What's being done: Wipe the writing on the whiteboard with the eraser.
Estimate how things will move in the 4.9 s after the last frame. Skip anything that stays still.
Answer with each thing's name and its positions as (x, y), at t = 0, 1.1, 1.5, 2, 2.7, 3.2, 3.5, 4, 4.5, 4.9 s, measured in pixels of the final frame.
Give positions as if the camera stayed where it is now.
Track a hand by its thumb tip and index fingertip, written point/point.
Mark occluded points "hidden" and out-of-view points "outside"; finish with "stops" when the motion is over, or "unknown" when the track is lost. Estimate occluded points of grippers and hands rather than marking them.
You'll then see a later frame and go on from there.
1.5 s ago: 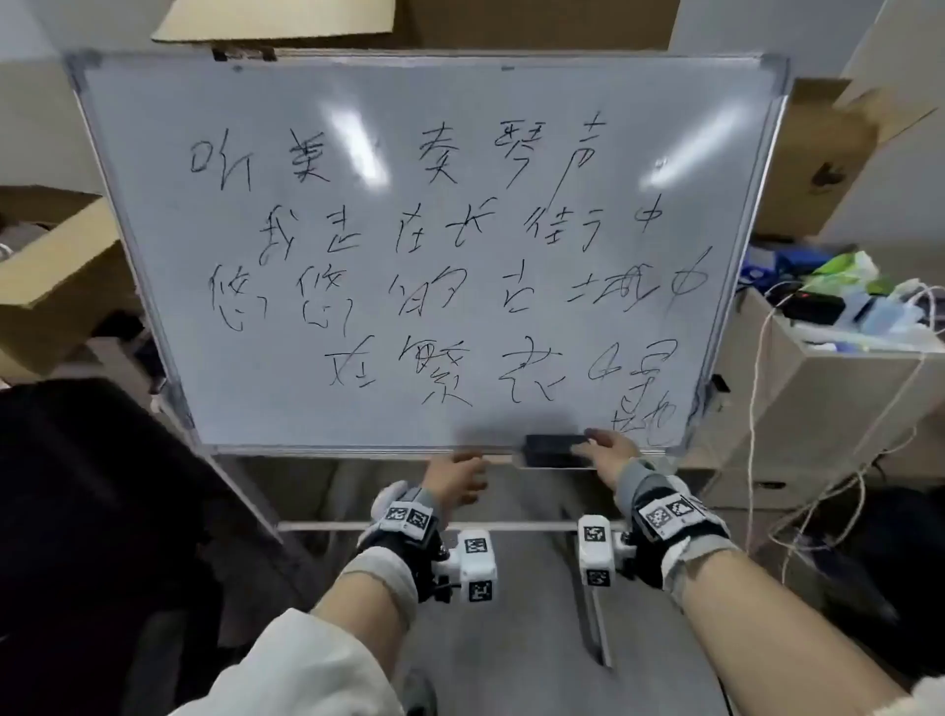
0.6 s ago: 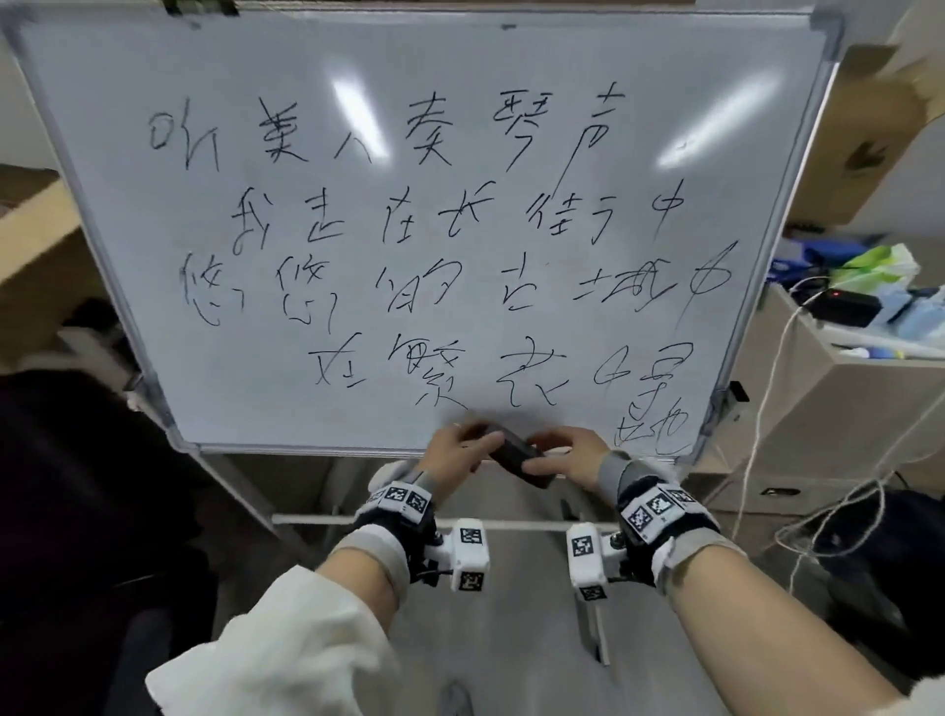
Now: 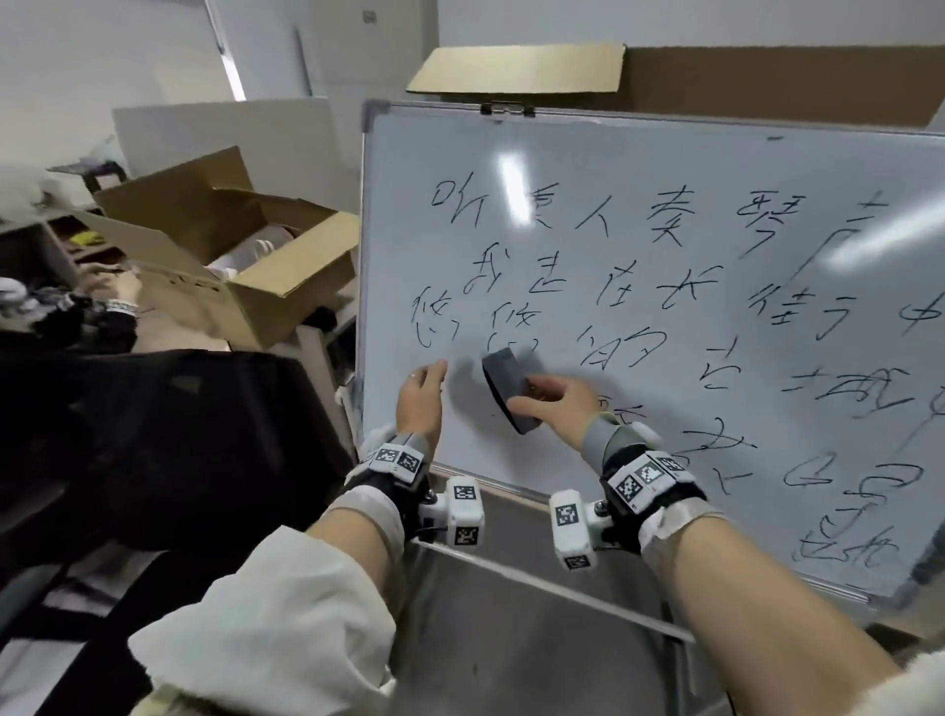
dark gray whiteboard eraser: (511, 390) (424, 198) (436, 219) (471, 193) (408, 321) (416, 370) (444, 290) (473, 253) (476, 246) (483, 222)
left hand: (441, 364)/(447, 371) (358, 211)/(379, 239) (356, 211)/(379, 242) (354, 207)/(374, 233) (361, 278)/(389, 304) (346, 309)/(378, 330) (348, 317)/(376, 343) (354, 263)/(370, 281) (360, 250)/(376, 277) (402, 198)/(363, 182)
right hand: (510, 408)/(521, 384) (415, 223)/(432, 180) (424, 246)/(446, 204) (457, 221)/(485, 179) (405, 344)/(411, 304) (416, 396)/(416, 356) (441, 315)/(451, 274) (469, 281)/(483, 236) (471, 272)/(483, 227) (474, 252)/(491, 205)

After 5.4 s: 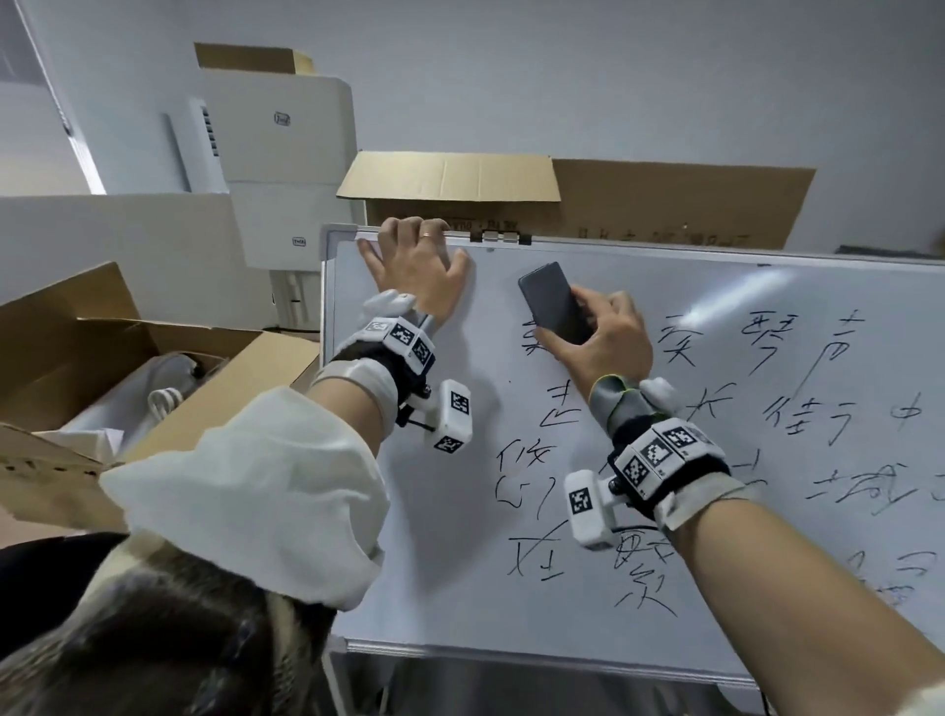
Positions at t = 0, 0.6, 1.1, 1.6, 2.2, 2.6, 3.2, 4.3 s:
dark gray whiteboard eraser: (554, 304) (495, 349) (506, 360) (651, 314) (665, 322) (756, 320) (746, 317) (887, 322)
left hand: (458, 250)/(444, 232) (445, 263)/(438, 230) (442, 258)/(435, 233) (549, 236)/(538, 224) (548, 239)/(543, 246) (603, 242)/(593, 242) (603, 249)/(596, 244) (687, 245)/(667, 259)
right hand: (534, 332)/(566, 289) (479, 378)/(514, 353) (489, 392)/(530, 371) (624, 327)/(675, 308) (636, 339)/(678, 322) (728, 330)/(774, 320) (718, 327)/(763, 322) (853, 335)/(912, 307)

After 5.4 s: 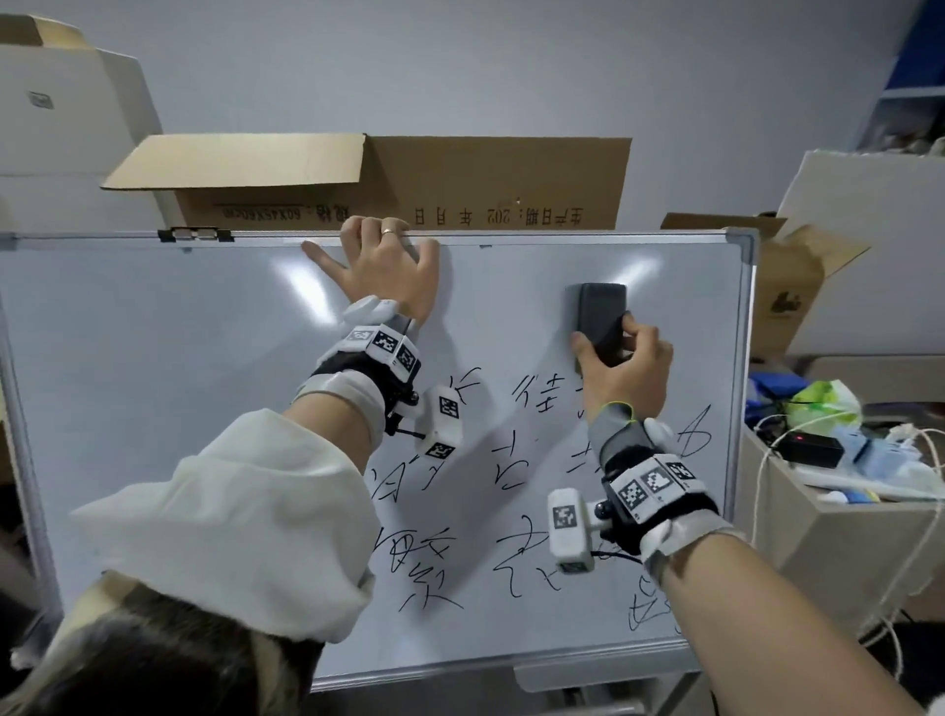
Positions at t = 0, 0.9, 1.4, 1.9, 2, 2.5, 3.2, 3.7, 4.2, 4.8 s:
dark gray whiteboard eraser: (601, 323) (599, 366) (575, 383) (574, 399) (513, 387) (548, 390) (391, 399) (281, 397) (229, 413) (225, 384)
left hand: (418, 243)/(411, 243) (434, 238)/(405, 237) (431, 251)/(409, 241) (409, 263)/(399, 236) (413, 262)/(402, 235) (336, 264)/(311, 226) (220, 269)/(216, 221) (171, 277)/(160, 228) (135, 289)/(119, 230) outside/(34, 449)
right hand: (573, 336)/(616, 326) (580, 381)/(620, 362) (551, 395)/(592, 379) (548, 404)/(595, 406) (486, 399)/(531, 386) (523, 401)/(568, 392) (363, 413)/(411, 400) (255, 413)/(304, 396) (203, 431)/(251, 414) (209, 416)/(242, 375)

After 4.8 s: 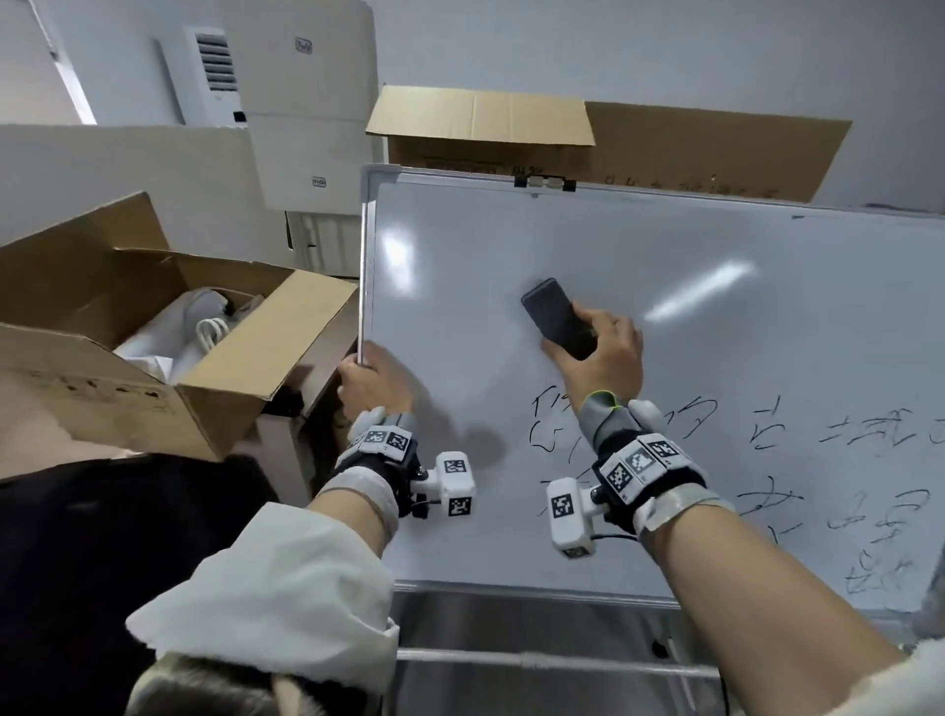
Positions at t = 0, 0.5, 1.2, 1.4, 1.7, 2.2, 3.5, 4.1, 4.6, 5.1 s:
dark gray whiteboard eraser: (558, 319) (534, 414) (563, 394) (586, 362) (544, 461) (537, 454) (580, 422) (580, 444) (609, 438) (620, 466)
left hand: (366, 348)/(367, 357) (358, 415)/(371, 429) (374, 424)/(376, 439) (374, 458)/(368, 464) (385, 543)/(352, 551) (460, 576)/(452, 585) (524, 586)/(511, 597) (494, 577)/(484, 583) (528, 605)/(507, 602) (557, 572)/(522, 573)
right hand: (542, 345)/(572, 313) (527, 443)/(542, 400) (559, 426)/(572, 378) (582, 388)/(598, 341) (546, 488)/(543, 439) (543, 484)/(541, 432) (582, 446)/(589, 404) (584, 472)/(586, 429) (610, 469)/(614, 424) (626, 492)/(625, 445)

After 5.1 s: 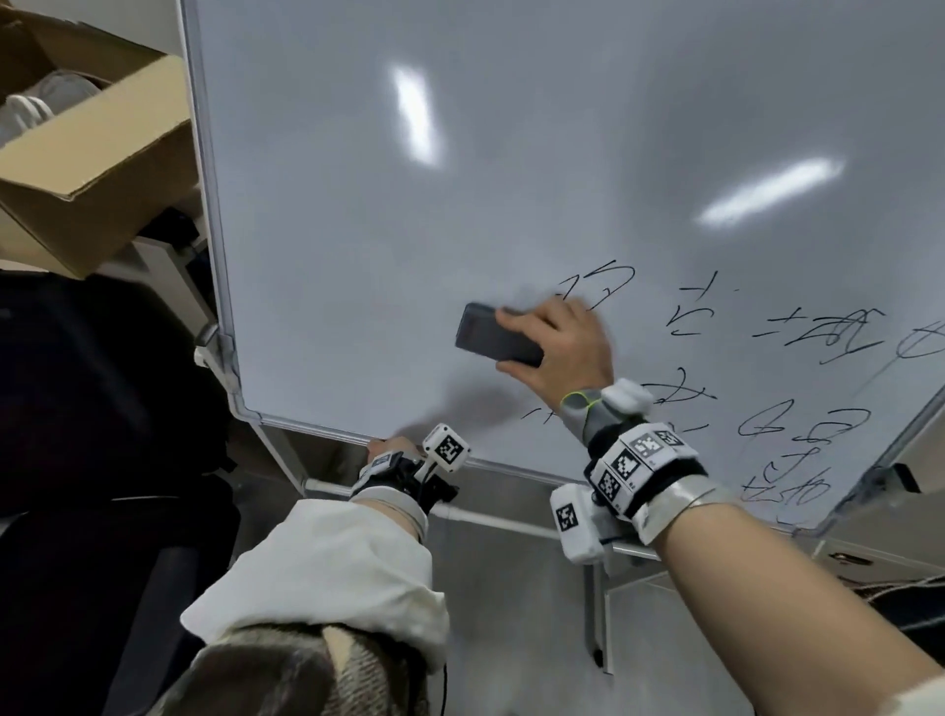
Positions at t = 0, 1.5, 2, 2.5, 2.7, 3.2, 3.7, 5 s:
dark gray whiteboard eraser: (499, 337) (507, 414) (619, 292) (553, 440) (561, 365) (563, 438) (674, 330) (657, 433)
left hand: (433, 438)/(405, 435) (419, 448)/(434, 465) (445, 465)/(472, 470) (445, 464)/(471, 472) (446, 467)/(475, 474) (462, 469)/(478, 475) (534, 485)/(546, 490) (594, 505)/(575, 502)
right hand: (501, 366)/(510, 313) (513, 448)/(508, 397) (616, 321)/(636, 266) (563, 475)/(557, 425) (567, 398)/(573, 347) (574, 473)/(564, 426) (674, 361)/(691, 306) (666, 466)/(667, 415)

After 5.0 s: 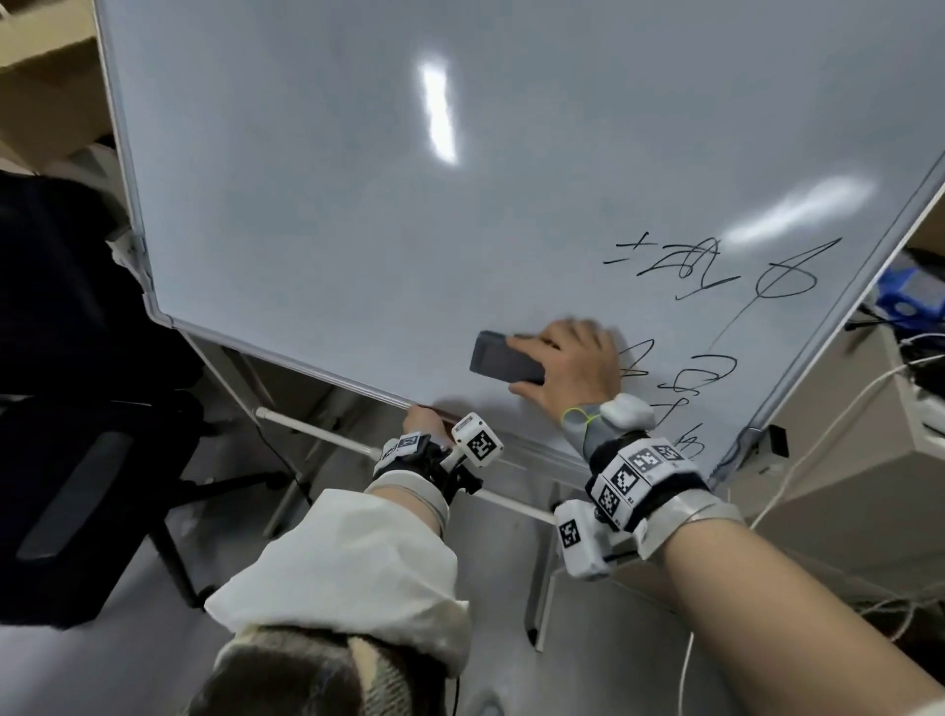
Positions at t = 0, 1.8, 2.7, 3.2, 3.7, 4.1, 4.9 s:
dark gray whiteboard eraser: (508, 360) (639, 266) (685, 264) (614, 402) (763, 266) (762, 292) (634, 447)
left hand: (455, 433)/(444, 430) (499, 417)/(502, 431) (519, 437)/(493, 427) (493, 412)/(494, 429) (548, 430)/(549, 442) (555, 428)/(556, 439) (555, 438)/(545, 453)
right hand: (514, 395)/(519, 343) (640, 298)/(662, 246) (681, 292)/(710, 242) (616, 430)/(622, 383) (755, 295)/(792, 243) (754, 322)/(787, 275) (639, 482)/(645, 439)

